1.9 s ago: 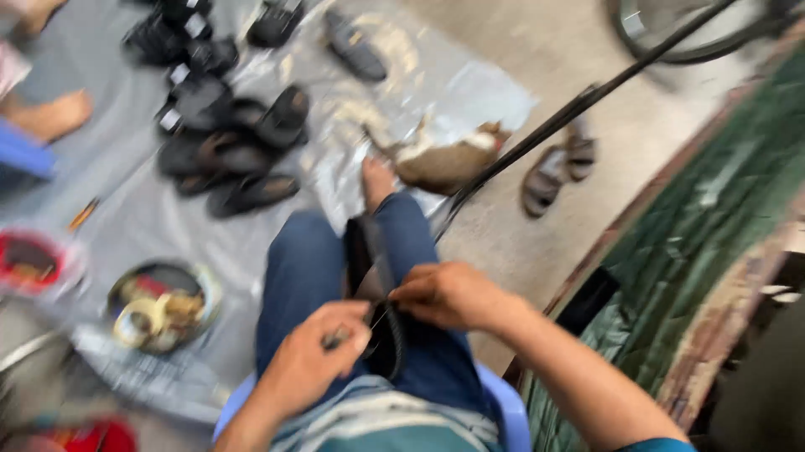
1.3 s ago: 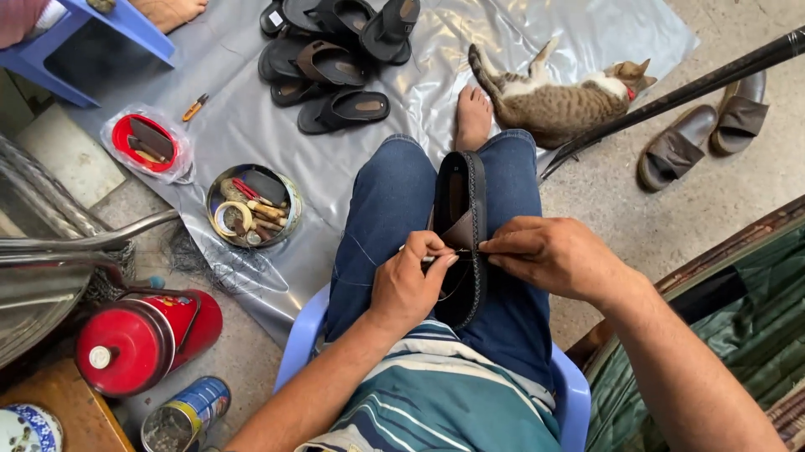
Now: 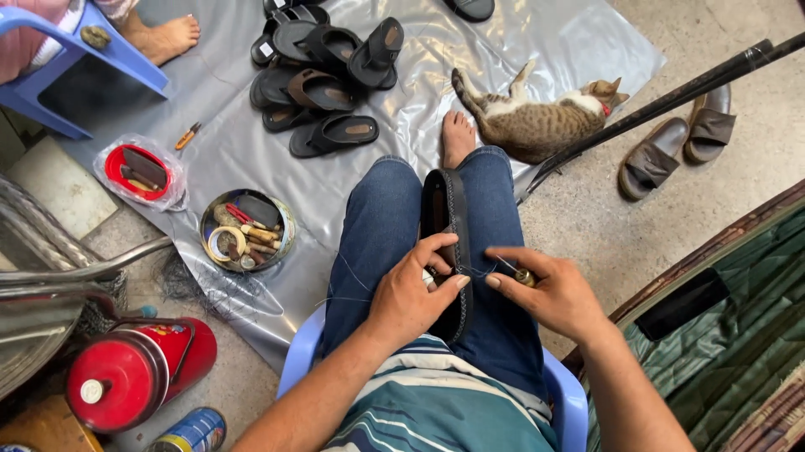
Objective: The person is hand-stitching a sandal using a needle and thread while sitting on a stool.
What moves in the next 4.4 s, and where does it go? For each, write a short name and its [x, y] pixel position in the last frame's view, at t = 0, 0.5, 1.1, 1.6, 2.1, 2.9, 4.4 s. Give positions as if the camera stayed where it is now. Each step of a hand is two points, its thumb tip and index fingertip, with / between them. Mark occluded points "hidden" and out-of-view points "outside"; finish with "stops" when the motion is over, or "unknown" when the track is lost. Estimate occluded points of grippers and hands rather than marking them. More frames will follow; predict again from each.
wooden-handled stitching awl: [522, 275] [516, 261] [523, 253] [532, 247] [484, 289] [498, 270] [503, 277]
thin stitching thread: [479, 272] [474, 260] [476, 265] [471, 270] [441, 293] [463, 272] [465, 271]
left hand: [461, 282]/[453, 238] [458, 256]/[451, 238] [457, 307]/[448, 244] [445, 303]/[440, 252] [442, 289]/[435, 259] [437, 309]/[439, 327] [436, 279]/[443, 257]
right hand: [489, 285]/[487, 253] [487, 258]/[487, 260] [498, 245]/[494, 247] [504, 246]/[506, 226] [457, 287]/[445, 267] [490, 278]/[482, 262] [480, 272]/[475, 264]

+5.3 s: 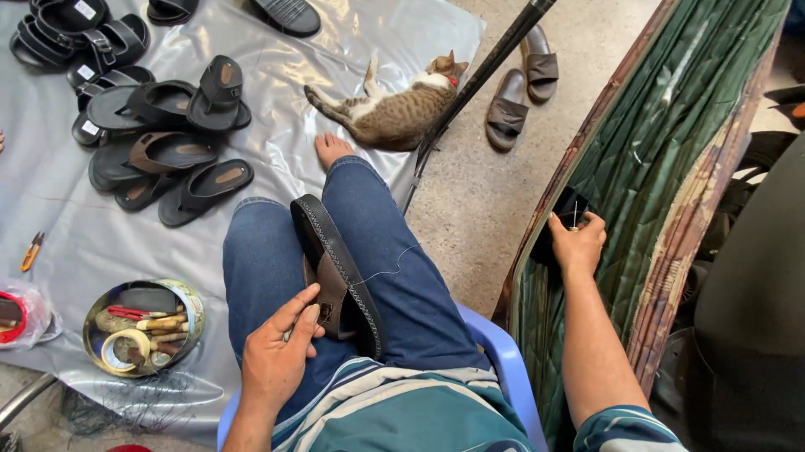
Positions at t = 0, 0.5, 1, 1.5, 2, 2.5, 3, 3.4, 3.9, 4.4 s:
black sandal with brown strap and stitched sole: [337, 276] [338, 276] [332, 274] [327, 265] [320, 265] [334, 277] [328, 281] stops
wooden-handled stitching awl: [575, 227] [571, 224] [462, 272] [376, 311] [367, 303] [389, 291] [442, 302] [403, 268] [364, 270] [360, 273]
thin stitching thread: [381, 272] [382, 273] [381, 274] hidden hidden hidden [371, 291] [371, 295] [377, 291] [384, 295]
left hand: [314, 312]/[316, 289] [315, 309]/[316, 288] [344, 317]/[310, 285] [337, 312]/[314, 280] [331, 311]/[311, 283] [314, 350]/[314, 331] [199, 421]/outside [264, 354]/[264, 322] [324, 294]/[336, 290] [321, 298]/[333, 296]
right hand: [554, 216]/[586, 218] [551, 213]/[592, 215] [435, 269]/[435, 244] [359, 311]/[354, 269] [348, 305]/[344, 263] [366, 293]/[361, 277] [416, 308]/[411, 309] [403, 273]/[374, 257] [372, 272]/[345, 272] [370, 271]/[345, 271]

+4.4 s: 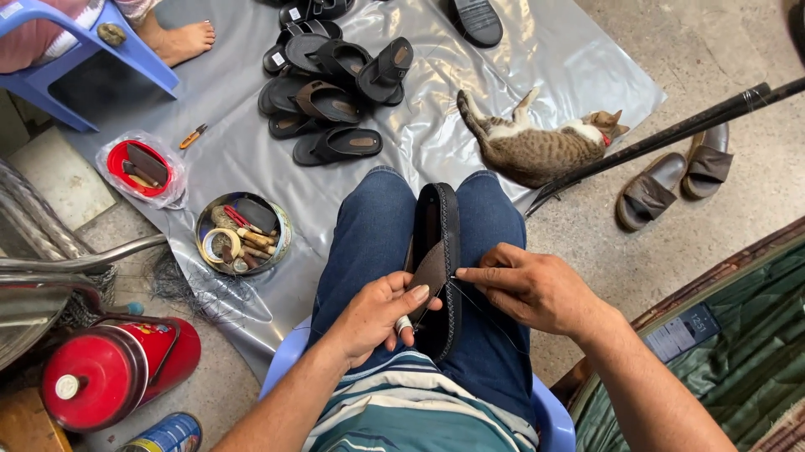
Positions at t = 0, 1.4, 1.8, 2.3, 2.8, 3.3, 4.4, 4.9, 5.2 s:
black sandal with brown strap and stitched sole: [435, 270] [479, 267] [497, 268] [463, 263] [464, 258] [471, 257] [485, 267] stops
wooden-handled stitching awl: [473, 282] hidden hidden hidden hidden [499, 285] hidden hidden hidden
thin stitching thread: [484, 314] hidden hidden [409, 314] hidden hidden hidden hidden hidden
left hand: [427, 287]/[433, 290] [476, 324]/[497, 297] [489, 323]/[517, 290] [404, 276]/[443, 261] [459, 288]/[473, 238] [461, 276]/[487, 237] [504, 319]/[517, 259] [493, 319]/[507, 259] [496, 320]/[511, 260]
right hand: [484, 286]/[460, 274] [530, 307]/[513, 295] [541, 304]/[531, 293] [513, 288]/[491, 274] [508, 285]/[491, 271] [507, 294]/[500, 280] [527, 301]/[522, 289] [515, 295]/[511, 288] [518, 295]/[510, 286]

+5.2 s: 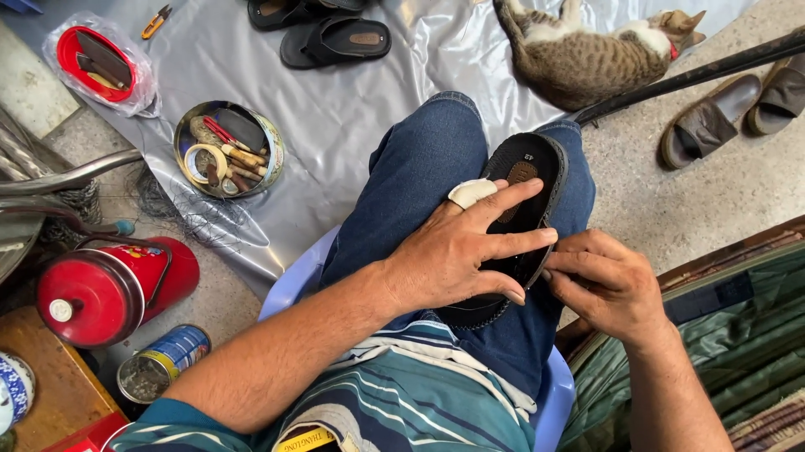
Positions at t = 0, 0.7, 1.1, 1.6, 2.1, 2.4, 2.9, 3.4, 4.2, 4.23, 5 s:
black sandal with brown strap and stitched sole: [509, 231] [506, 238] [496, 241] [496, 241] [500, 242] [501, 241] [508, 248] [504, 246] [501, 240] stops
wooden-handled stitching awl: hidden [542, 266] [581, 283] [581, 283] [581, 283] [581, 283] [581, 283] [551, 272] hidden hidden hidden
thin stitching thread: hidden hidden [549, 297] hidden hidden hidden [474, 210] hidden hidden hidden hidden
left hand: [520, 300]/[552, 237] [482, 301]/[490, 250] [448, 333]/[445, 320] [480, 402]/[492, 387] [499, 297]/[495, 277] [518, 308]/[495, 311] [384, 157]/[392, 120] [466, 270]/[491, 253] [482, 248]/[494, 239] [481, 245]/[491, 234] [480, 254]/[486, 235]
right hand: [550, 272]/[543, 262] [544, 279]/[548, 265] [576, 349]/[577, 336] [514, 353]/[515, 325] [472, 355]/[478, 287] [466, 357]/[472, 290] [493, 391]/[477, 344] [547, 302]/[552, 265] [541, 293]/[526, 264] [540, 293]/[526, 264] [560, 317]/[534, 272]

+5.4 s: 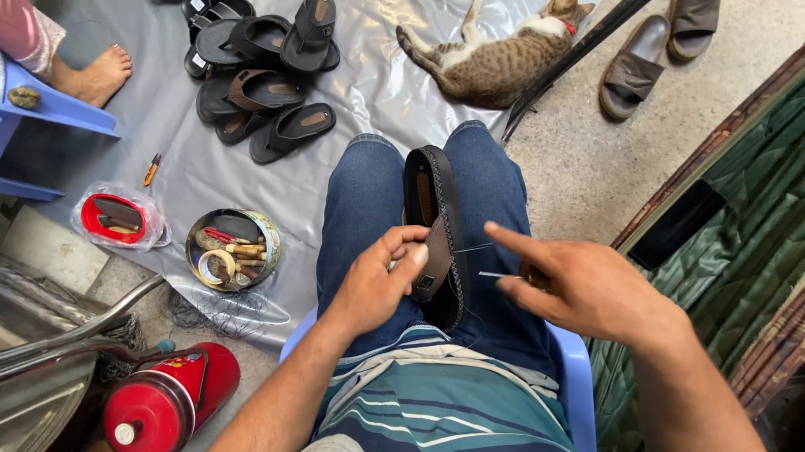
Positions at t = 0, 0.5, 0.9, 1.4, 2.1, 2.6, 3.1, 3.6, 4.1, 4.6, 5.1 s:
wooden-handled stitching awl: [526, 276] [512, 262] [523, 239] [532, 224] [507, 272] [463, 294] [475, 275] [467, 285] [491, 243] [726, 174] [487, 261]
thin stitching thread: [473, 249] [465, 251] [470, 250] [473, 244] [449, 264] [442, 272] [438, 303] [438, 298] [446, 250] [490, 245] [423, 265]
left hand: [421, 251]/[429, 237] [454, 258]/[429, 234] [439, 248]/[434, 244] [438, 247]/[436, 244] [451, 243]/[444, 250] [447, 240]/[445, 248] [435, 238]/[435, 249] [433, 235]/[433, 249] [435, 234]/[436, 248] [421, 250]/[424, 263] [392, 274]/[402, 267]
right hand: [503, 290]/[484, 227] [477, 261]/[473, 257] [494, 235]/[496, 259] [503, 224]/[507, 248] [471, 281]/[452, 279] [463, 296]/[441, 292] [438, 282]/[436, 275] [449, 285]/[435, 280] [457, 243]/[464, 227] [706, 146]/[741, 126] [452, 251]/[454, 245]

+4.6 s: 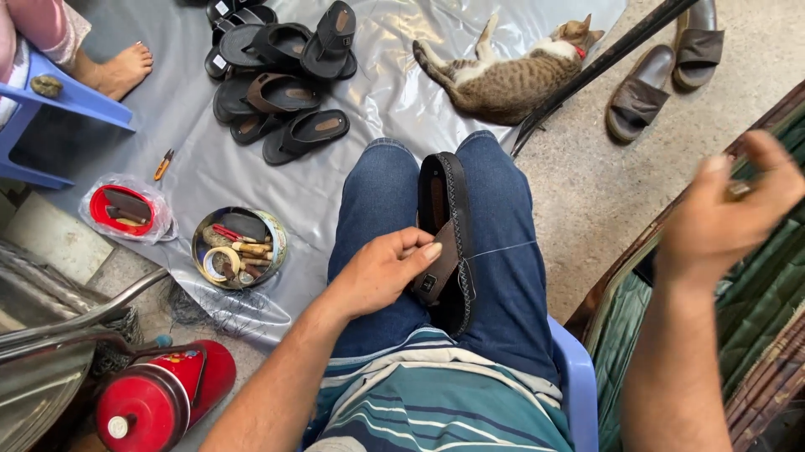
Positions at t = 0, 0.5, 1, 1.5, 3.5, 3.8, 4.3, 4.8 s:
black sandal with brown strap and stitched sole: [444, 244] [443, 246] [443, 246] [448, 241] [373, 280] [373, 280] [416, 259] [416, 259]
wooden-handled stitching awl: [737, 190] [500, 265] [517, 248] [520, 251] hidden [563, 245] [464, 267] [455, 263]
thin stitching thread: [503, 249] [438, 264] [468, 251] [469, 251] hidden hidden hidden hidden
left hand: [437, 250]/[438, 263] [408, 272]/[417, 266] [295, 223]/[318, 243] [427, 261]/[443, 234] [116, 246]/[143, 239] [312, 259]/[313, 226] [416, 276]/[419, 236] [420, 276]/[419, 285]
right hand: [720, 162]/[754, 143] [468, 252]/[470, 246] [482, 244]/[484, 239] [483, 252]/[480, 250] [444, 207]/[447, 199] [535, 250]/[544, 197] [489, 288]/[459, 263] [483, 272]/[447, 260]

